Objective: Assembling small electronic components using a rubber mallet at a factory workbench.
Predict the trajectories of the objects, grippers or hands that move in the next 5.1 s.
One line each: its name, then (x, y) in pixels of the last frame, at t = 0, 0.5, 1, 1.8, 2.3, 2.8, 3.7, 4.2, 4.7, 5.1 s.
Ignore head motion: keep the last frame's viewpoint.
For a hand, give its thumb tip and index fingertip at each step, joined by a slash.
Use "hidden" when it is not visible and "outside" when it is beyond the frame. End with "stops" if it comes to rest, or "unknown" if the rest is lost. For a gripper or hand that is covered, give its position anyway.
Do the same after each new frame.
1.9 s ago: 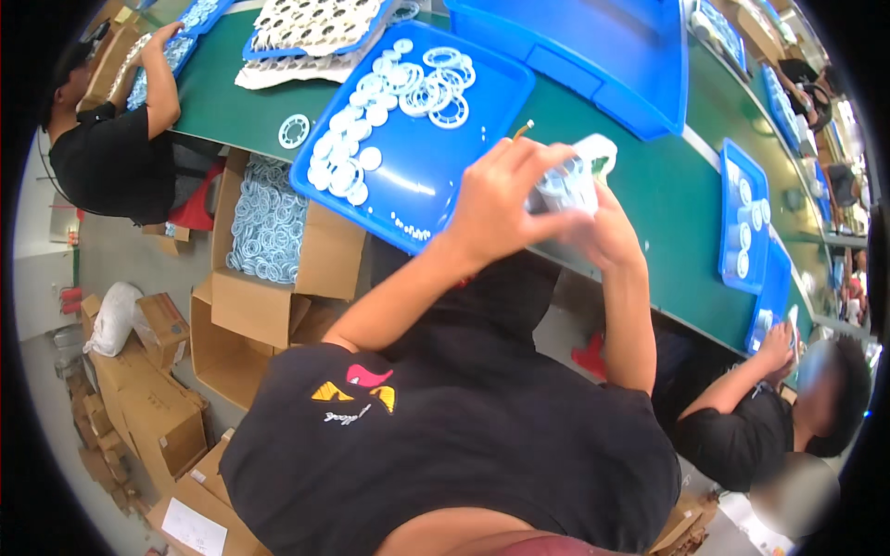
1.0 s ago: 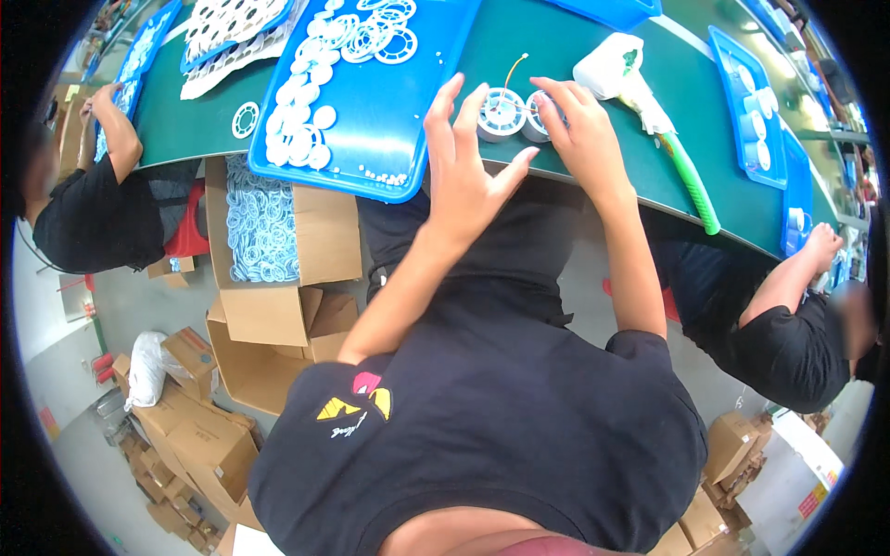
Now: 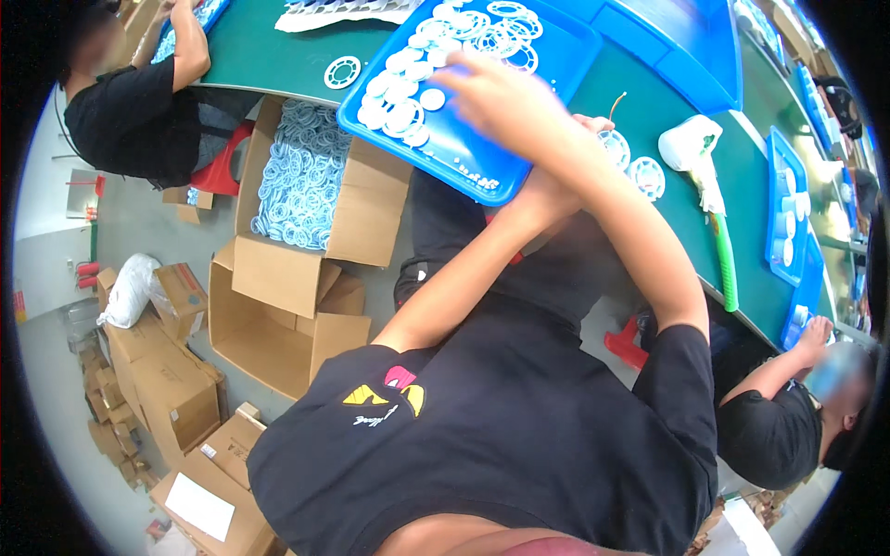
cylindrical motor housing with wire: (610, 150) (602, 138) (608, 134) (608, 137) (608, 140) (592, 169) (609, 166) (613, 166) (620, 174) (620, 171)
light blue slotted plastic ring: hidden hidden hidden (469, 4) (619, 68) (636, 152) (639, 182) (620, 161) stops
small white plastic gear: hidden (576, 57) (608, 122) (608, 128) (608, 131) (589, 157) (607, 154) (613, 159) (621, 167) (620, 166)
left hand: (612, 172)/(604, 126) (613, 158)/(604, 109) (613, 157)/(602, 105) (620, 166)/(612, 101) (610, 164)/(602, 120) (597, 194)/(586, 145) (612, 191)/(603, 142) (615, 190)/(599, 149) stops
right hand: (470, 101)/(451, 81) (573, 62)/(573, 51) (612, 99)/(614, 88) (460, 22)/(470, 5) (630, 72)/(626, 53) (640, 175)/(640, 162) (628, 191)/(649, 181) (601, 179)/(634, 147) (601, 177)/(638, 154) (599, 174)/(637, 158)

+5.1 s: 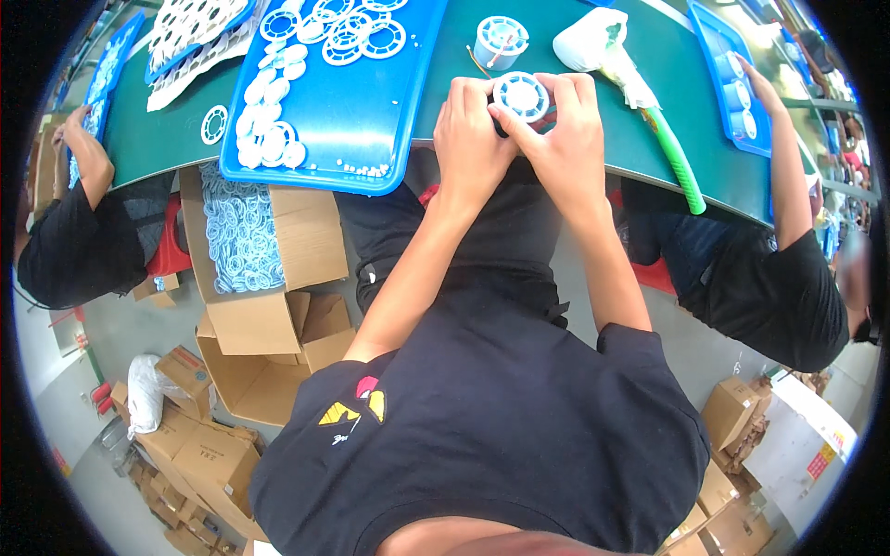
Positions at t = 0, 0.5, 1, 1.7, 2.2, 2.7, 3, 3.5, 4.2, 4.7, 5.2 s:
cylindrical motor housing with wire: (519, 101) (520, 103) (540, 99) (563, 93) (567, 93) (577, 91) (579, 94) (603, 82) (641, 66) stops
cylindrical motor housing with wire: (499, 42) (499, 42) (499, 42) (499, 42) (499, 42) (499, 42) (499, 42) (499, 42) (506, 75) (516, 88) (522, 85)
green-handled mallet with wrapped head: (636, 90) (636, 90) (636, 90) (652, 129) (659, 127) (674, 112) (659, 87) (628, 145) (617, 121) stops
light blue slotted plastic ring: (520, 96) (520, 97) (543, 94) (567, 89) (570, 89) (580, 86) (584, 92) (608, 80) (644, 64) stops
small white plastic gear: (520, 95) (520, 97) (542, 93) (567, 90) (569, 90) (580, 86) (584, 91) hidden hidden hidden hidden
left hand: (524, 118)/(494, 88) (535, 124)/(499, 77) (558, 120)/(526, 70) (567, 115)/(553, 63) (579, 112)/(542, 50) (589, 112)/(559, 51) (587, 118)/(557, 55) (498, 116)/(485, 81) (521, 98)/(491, 38) (531, 114)/(514, 51) (530, 115)/(511, 55)
right hand: (497, 113)/(536, 80) (497, 115)/(535, 83) (593, 75)/(626, 49) (654, 118)/(644, 122) (661, 113)/(651, 110) (667, 97)/(654, 99) (653, 68)/(647, 75) (627, 158)/(620, 117) (528, 94)/(507, 62) (541, 32)/(527, 31) (552, 35)/(538, 33)

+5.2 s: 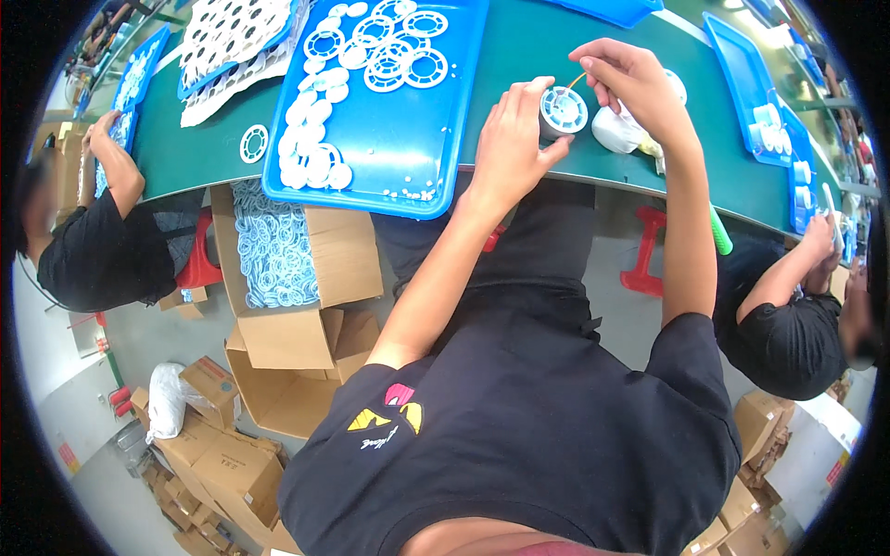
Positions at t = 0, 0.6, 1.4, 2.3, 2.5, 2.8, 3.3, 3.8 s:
light blue slotted plastic ring: hidden hidden hidden (433, 61) (426, 58) (558, 27) (574, 73) (563, 112)
light blue slotted plastic ring: hidden hidden hidden hidden (414, 69) (416, 135) stops
small white plastic gear: hidden hidden (335, 53) (479, 79) (513, 90) (560, 109) (550, 107) (564, 112)
left hand: (567, 139)/(549, 81) (574, 144)/(567, 85) (563, 135)/(549, 98) (569, 131)/(558, 83) (563, 128)/(548, 83) (574, 129)/(553, 81) (562, 137)/(536, 76) (556, 135)/(541, 87)
right hand: (587, 62)/(572, 59) (550, 40)/(545, 33) (367, 72)/(357, 62) (431, 89)/(434, 60) (435, 72)/(449, 50) (546, 37)/(559, 26) (561, 87)/(579, 48) (541, 115)/(582, 99)

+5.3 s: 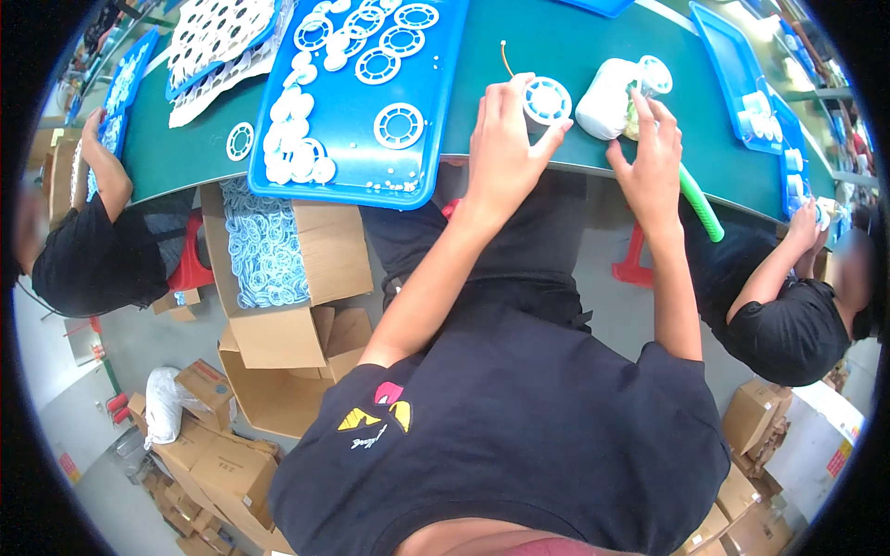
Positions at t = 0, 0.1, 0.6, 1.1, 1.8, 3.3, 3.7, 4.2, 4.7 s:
cylindrical motor housing with wire: (544, 104) (546, 105) (545, 106) (539, 102) (542, 107) (617, 33) (659, 56) (674, 62) (687, 69)
green-handled mallet with wrapped head: (640, 125) (643, 127) (628, 73) (637, 133) (589, 78) (579, 79) stops
light blue slotted plastic ring: (545, 100) (547, 102) (546, 103) (540, 98) (546, 100) (617, 29) (661, 52) (676, 60) (689, 68)
small white plastic gear: (545, 100) (547, 103) (547, 104) (541, 99) (545, 102) (623, 30) hidden hidden hidden
left hand: (568, 128)/(531, 82) (568, 127)/(530, 81) (566, 129)/(514, 75) (550, 130)/(516, 70) (548, 132)/(482, 63) (546, 130)/(534, 102) (541, 131)/(533, 111) stops
right hand: (621, 137)/(637, 96) (623, 136)/(644, 97) (623, 59)/(614, 48) (631, 151)/(637, 139) (565, 89)/(552, 37) (609, 39)/(638, 18) (654, 54)/(676, 41) (656, 35)/(680, 24) outside

